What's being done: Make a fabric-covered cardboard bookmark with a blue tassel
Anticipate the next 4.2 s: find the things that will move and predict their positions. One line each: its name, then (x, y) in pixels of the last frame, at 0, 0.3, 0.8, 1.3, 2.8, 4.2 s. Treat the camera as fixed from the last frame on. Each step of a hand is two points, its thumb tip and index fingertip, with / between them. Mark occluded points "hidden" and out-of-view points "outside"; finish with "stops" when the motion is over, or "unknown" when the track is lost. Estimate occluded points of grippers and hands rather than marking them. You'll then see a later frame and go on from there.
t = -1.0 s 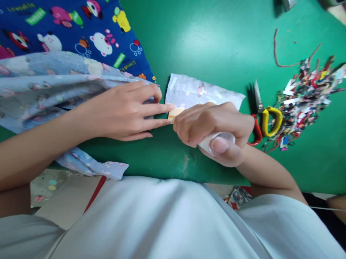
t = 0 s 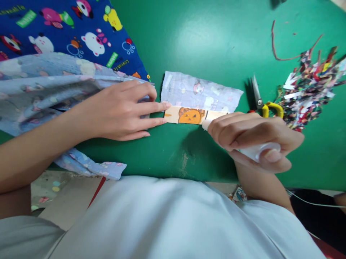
green and white glue bottle: (243, 146) (238, 147) (255, 115) (245, 133) (312, 41) (310, 31)
cardboard strip with drawings: (195, 116) (195, 116) (195, 116) (195, 116) (195, 116) (216, 108)
left hand: (150, 129)/(160, 118) (152, 129)/(161, 119) (153, 130)/(158, 119) (151, 126)/(161, 122) (159, 124)/(163, 117) (171, 102)/(173, 103)
right hand: (271, 158)/(243, 157) (256, 159)/(235, 157) (285, 112)/(251, 126) (236, 151)/(244, 141) (249, 74)/(289, 42) (238, 115)/(239, 120)

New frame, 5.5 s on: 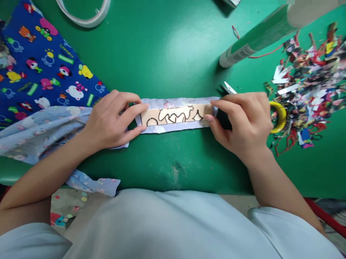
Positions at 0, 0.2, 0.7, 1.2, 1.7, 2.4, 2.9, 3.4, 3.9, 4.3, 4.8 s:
cardboard strip with drawings: (176, 115) (176, 116) (173, 116) (172, 119) (173, 119) (182, 156) (177, 150) (171, 152) (172, 156) (171, 154) (173, 147)
small blue patterned fabric piece: (177, 115) (177, 115) (174, 114) (173, 118) (173, 122) (182, 156) (178, 145) (170, 151) (170, 154) (169, 152) (171, 144)
left hand: (143, 124)/(149, 109) (144, 136)/(152, 121) (146, 135)/(152, 123) (141, 135)/(150, 127) (150, 124)/(142, 106) (172, 136)/(165, 134) (175, 121)/(162, 132) (171, 129)/(155, 140) (173, 139)/(154, 145) (169, 125)/(144, 138) (169, 134)/(149, 144)
right hand: (205, 118)/(209, 104) (191, 135)/(191, 118) (180, 142)/(175, 121) (183, 138)/(174, 127) (182, 124)/(192, 108) (175, 170)/(188, 163) (175, 134)/(192, 147) (170, 130)/(177, 139) (168, 132)/(180, 141) (169, 134)/(184, 142) (172, 130)/(181, 139)

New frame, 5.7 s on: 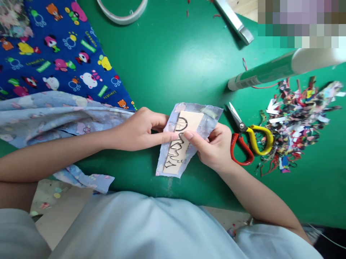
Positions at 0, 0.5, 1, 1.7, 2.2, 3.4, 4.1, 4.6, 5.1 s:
cardboard strip with drawings: (180, 145) (208, 150) hidden hidden hidden hidden hidden hidden hidden
small blue patterned fabric piece: (183, 140) (235, 157) (186, 131) (193, 108) (189, 114) (185, 124) (175, 142) (170, 150) (169, 153)
left hand: (178, 137)/(175, 139) (177, 124)/(180, 116) (185, 166)/(161, 154) (182, 144)/(164, 149) (181, 135)/(162, 144) (179, 140)/(164, 145) (180, 143)/(157, 146) (177, 142)/(159, 145) (180, 134)/(162, 137)
right hand: (182, 132)/(181, 132) (198, 153)/(193, 146) (183, 143)/(172, 146) (174, 145)/(174, 148) (169, 148)/(170, 149) (184, 130)/(184, 124) (181, 135)/(181, 134) (175, 144)/(187, 144) (178, 135)/(190, 145)

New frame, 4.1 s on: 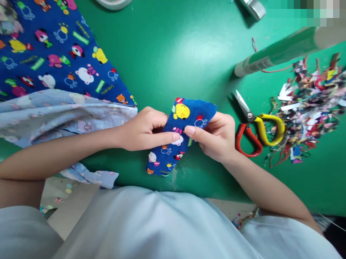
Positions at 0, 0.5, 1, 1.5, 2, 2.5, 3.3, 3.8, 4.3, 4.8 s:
cardboard strip with drawings: hidden hidden hidden hidden hidden (218, 112) (168, 80) (158, 89) (157, 96) (166, 97)
small blue patterned fabric piece: (177, 136) (172, 144) (171, 147) (172, 152) (174, 143) (217, 114) (169, 68) (153, 77) (153, 89) (163, 93)
left hand: (183, 136)/(159, 141) (180, 135)/(161, 140) (183, 127)/(164, 131) (189, 128)/(163, 133) (190, 115)/(166, 121) (180, 94)/(170, 124) (179, 108)/(173, 88) (182, 117)/(186, 94) (179, 121)/(177, 97) (177, 105)/(185, 82)
right hand: (184, 128)/(184, 127) (177, 138)/(191, 137) (181, 128)/(193, 138) (177, 135)/(194, 141) (203, 115)/(208, 128) (203, 139)/(206, 150) (179, 124)/(192, 131) (191, 122)/(193, 133) (191, 123)/(195, 134) (206, 105)/(208, 120)

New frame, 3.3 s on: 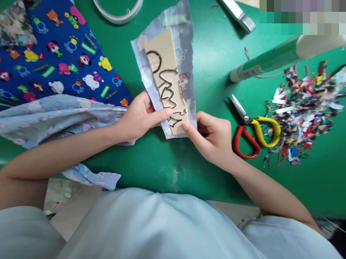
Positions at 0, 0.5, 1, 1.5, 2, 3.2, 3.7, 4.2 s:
green and white glue bottle: (271, 58) (271, 58) (271, 58) (271, 58) (271, 58) (305, 118) hidden hidden
cardboard strip with drawings: (169, 86) (159, 94) (159, 100) (166, 102) (184, 123) (179, 122) stops
small blue patterned fabric piece: (170, 76) (155, 83) (154, 95) (164, 98) (184, 125) (179, 122) stops
left hand: (179, 112)/(174, 93) (182, 120)/(185, 99) (179, 123)/(178, 102) (177, 109)/(184, 88) (173, 116)/(177, 109) (156, 142)/(166, 136) (157, 147)/(164, 136) (150, 142)/(150, 138)
right hand: (179, 126)/(192, 133) (191, 125)/(192, 135) (191, 125)/(195, 136) (204, 109)/(206, 123) (214, 115)/(215, 120) (265, 116)/(272, 96) unknown

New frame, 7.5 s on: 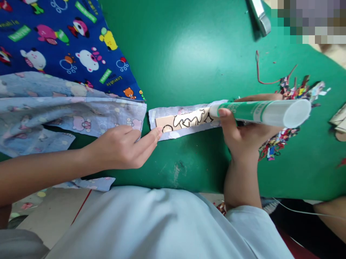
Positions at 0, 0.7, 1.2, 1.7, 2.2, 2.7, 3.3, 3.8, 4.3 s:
green and white glue bottle: (254, 112) (288, 111) (245, 114) (229, 115) (272, 114) (259, 108) (266, 107) (265, 109) hidden
right hand: (218, 110)/(228, 107) (276, 114)/(263, 100) (216, 112)/(221, 111) (196, 117)/(205, 116) (237, 111)/(241, 106) (226, 108)/(230, 108) (232, 108)/(235, 106) (231, 108)/(235, 107) unknown

